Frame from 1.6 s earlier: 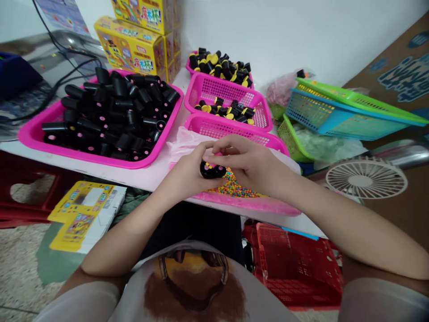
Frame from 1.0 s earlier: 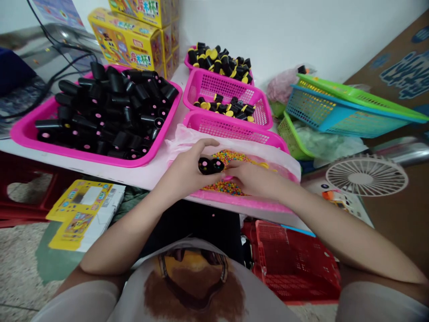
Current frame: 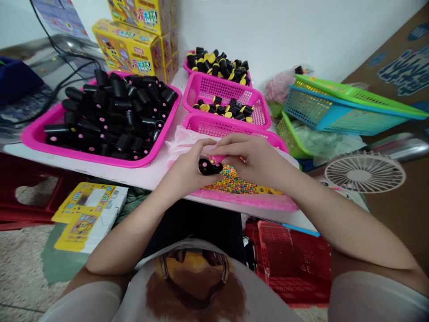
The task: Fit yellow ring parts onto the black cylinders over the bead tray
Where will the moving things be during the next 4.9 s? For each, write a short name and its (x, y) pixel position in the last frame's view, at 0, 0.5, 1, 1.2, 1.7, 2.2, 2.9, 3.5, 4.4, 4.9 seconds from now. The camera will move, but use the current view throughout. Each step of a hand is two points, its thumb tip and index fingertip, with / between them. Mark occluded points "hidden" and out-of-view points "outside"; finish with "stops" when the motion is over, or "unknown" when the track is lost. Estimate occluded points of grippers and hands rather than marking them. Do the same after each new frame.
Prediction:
small pink scoop: (217, 159) (215, 158) (215, 157) (216, 159) (233, 157) (245, 181) stops
black cylinder: (217, 167) (217, 167) (218, 168) (217, 168) (217, 167) (219, 167) (238, 194) (241, 198) (245, 200) (239, 190)
black cylinder: (205, 166) (205, 167) (206, 167) (206, 167) (205, 167) (204, 169) (219, 195) (225, 199) (224, 203) (218, 195)
yellow ring part: hidden hidden hidden hidden hidden hidden (241, 190) (243, 194) (248, 197) (240, 185)
left hand: (221, 177)/(217, 146) (220, 177)/(218, 146) (221, 177)/(219, 146) (221, 177)/(219, 146) (222, 177)/(217, 145) (223, 180)/(221, 149) (248, 210)/(231, 170) (253, 209)/(236, 172) (266, 217)/(231, 176) (250, 199)/(220, 165)
right hand: (224, 156)/(204, 158) (225, 155)/(203, 156) (227, 154)/(204, 156) (227, 155)/(205, 158) (239, 157)/(222, 153) (262, 187)/(261, 190) (250, 198)/(243, 192) (237, 213)/(242, 201) (241, 209)/(256, 191) (248, 200)/(266, 180)

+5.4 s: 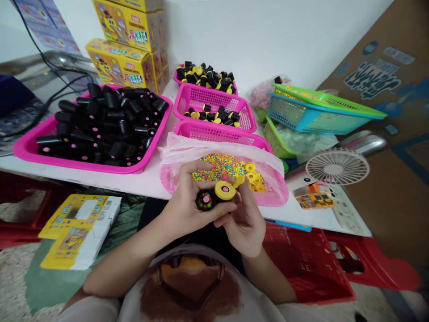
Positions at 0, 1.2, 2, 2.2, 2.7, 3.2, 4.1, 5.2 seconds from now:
black cylinder: (205, 200) (199, 171) (214, 184) (226, 197) (218, 197) (211, 209) (222, 216) hidden
yellow ring part: hidden hidden (257, 182) (242, 197) (224, 197) (214, 198) (226, 211) hidden
left hand: (235, 205)/(212, 174) (214, 174)/(203, 153) (222, 195)/(219, 184) (235, 216)/(227, 199) (221, 199)/(228, 194) (208, 182)/(209, 177) (235, 226)/(238, 218) unknown
right hand: (218, 208)/(241, 179) (247, 149)/(242, 139) (258, 179)/(252, 181) (241, 195)/(242, 190) (218, 190)/(221, 188) (211, 211)/(217, 190) (224, 218)/(214, 202) (226, 241)/(215, 237)

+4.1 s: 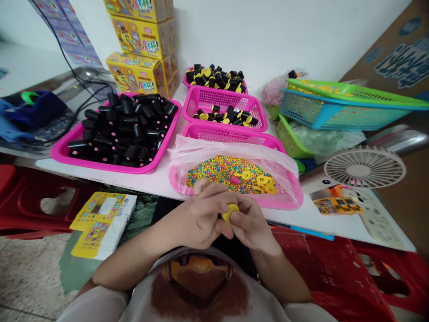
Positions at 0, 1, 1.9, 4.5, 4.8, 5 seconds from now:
small pink scoop: (235, 180) (235, 180) (235, 180) (234, 182) (230, 181) (225, 180)
black cylinder: hidden hidden hidden (211, 174) (210, 171) (198, 165)
black cylinder: hidden hidden hidden (196, 166) (194, 163) (182, 160)
black cylinder: hidden hidden hidden (194, 179) (194, 178) (182, 173)
right hand: (228, 220)/(219, 203) (233, 244)/(222, 239) (216, 199)/(198, 185) (237, 185)/(236, 187) (232, 169)/(227, 173) (215, 177)/(209, 182)

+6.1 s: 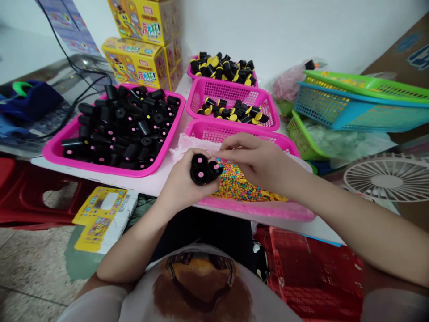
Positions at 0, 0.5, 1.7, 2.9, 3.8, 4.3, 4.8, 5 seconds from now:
small pink scoop: (219, 164) (226, 176) (210, 164) hidden (201, 167) (216, 175) (232, 183) (232, 183)
black cylinder: (214, 169) (213, 169) (220, 177) (214, 171) hidden hidden (213, 169) (213, 171)
black cylinder: (199, 163) (197, 163) (207, 168) (198, 165) stops
left hand: (215, 181)/(208, 160) (213, 179)/(206, 160) (217, 188)/(216, 165) (215, 183)/(208, 164) (217, 178)/(212, 157) (217, 178)/(210, 160) (216, 181)/(207, 163) (215, 183)/(207, 164)
right hand: (232, 157)/(206, 160) (232, 177)/(224, 184) (225, 159)/(201, 160) (217, 189)/(212, 191) (214, 167)/(189, 173) (223, 162)/(198, 179) (250, 182)/(244, 180) (254, 183)/(251, 183)

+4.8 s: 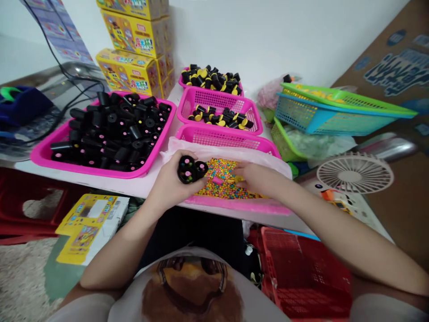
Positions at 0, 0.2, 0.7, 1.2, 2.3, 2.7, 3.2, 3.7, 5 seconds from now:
black cylinder: (200, 169) (200, 171) (225, 191) (226, 192) (221, 193) (223, 184) (247, 117) hidden hidden
black cylinder: (186, 163) (186, 164) (212, 180) (210, 184) (208, 181) (207, 179) (209, 170) (217, 182) (226, 199)
black cylinder: (187, 174) (186, 177) (209, 195) (209, 199) (209, 197) (210, 195) (199, 183) (203, 189) (209, 205)
yellow ring part: hidden (241, 180) (229, 189) (228, 189) (222, 191) (223, 181) (249, 112) hidden hidden
left hand: (204, 180)/(195, 163) (203, 182)/(195, 164) (231, 204)/(221, 160) (239, 206)/(218, 159) (231, 204)/(212, 155) (225, 192)/(209, 145) (215, 182)/(207, 164) (223, 191)/(224, 175) (235, 210)/(221, 156)
right hand: (238, 182)/(232, 181) (241, 184)/(238, 183) (241, 191)/(228, 193) (231, 202)/(225, 188) (221, 211)/(215, 185) (224, 180)/(215, 176) (244, 122)/(240, 119) (257, 189)/(247, 192) (250, 201)/(234, 200)

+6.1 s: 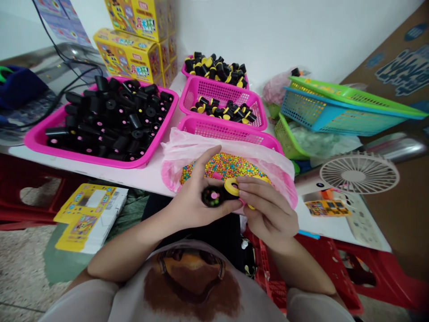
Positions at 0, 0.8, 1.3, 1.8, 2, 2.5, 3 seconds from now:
black cylinder: (229, 191) (231, 192) (230, 194) (235, 134) hidden hidden hidden
black cylinder: (212, 196) (214, 199) (214, 203) (199, 182) (203, 189) (209, 180) (210, 179)
yellow ring part: (231, 186) (233, 189) (231, 191) (236, 129) hidden hidden hidden
left hand: (240, 203)/(223, 146) (246, 205)/(220, 148) (237, 205)/(237, 161) (222, 183)/(210, 135) (227, 189)/(209, 193) (224, 189)/(216, 172) (216, 186)/(212, 172)
right hand: (245, 205)/(238, 193) (232, 202)/(230, 187) (237, 197)/(227, 170) (235, 131)/(229, 125) (260, 110)/(255, 104) (257, 183)/(251, 187) (259, 182)/(259, 187)

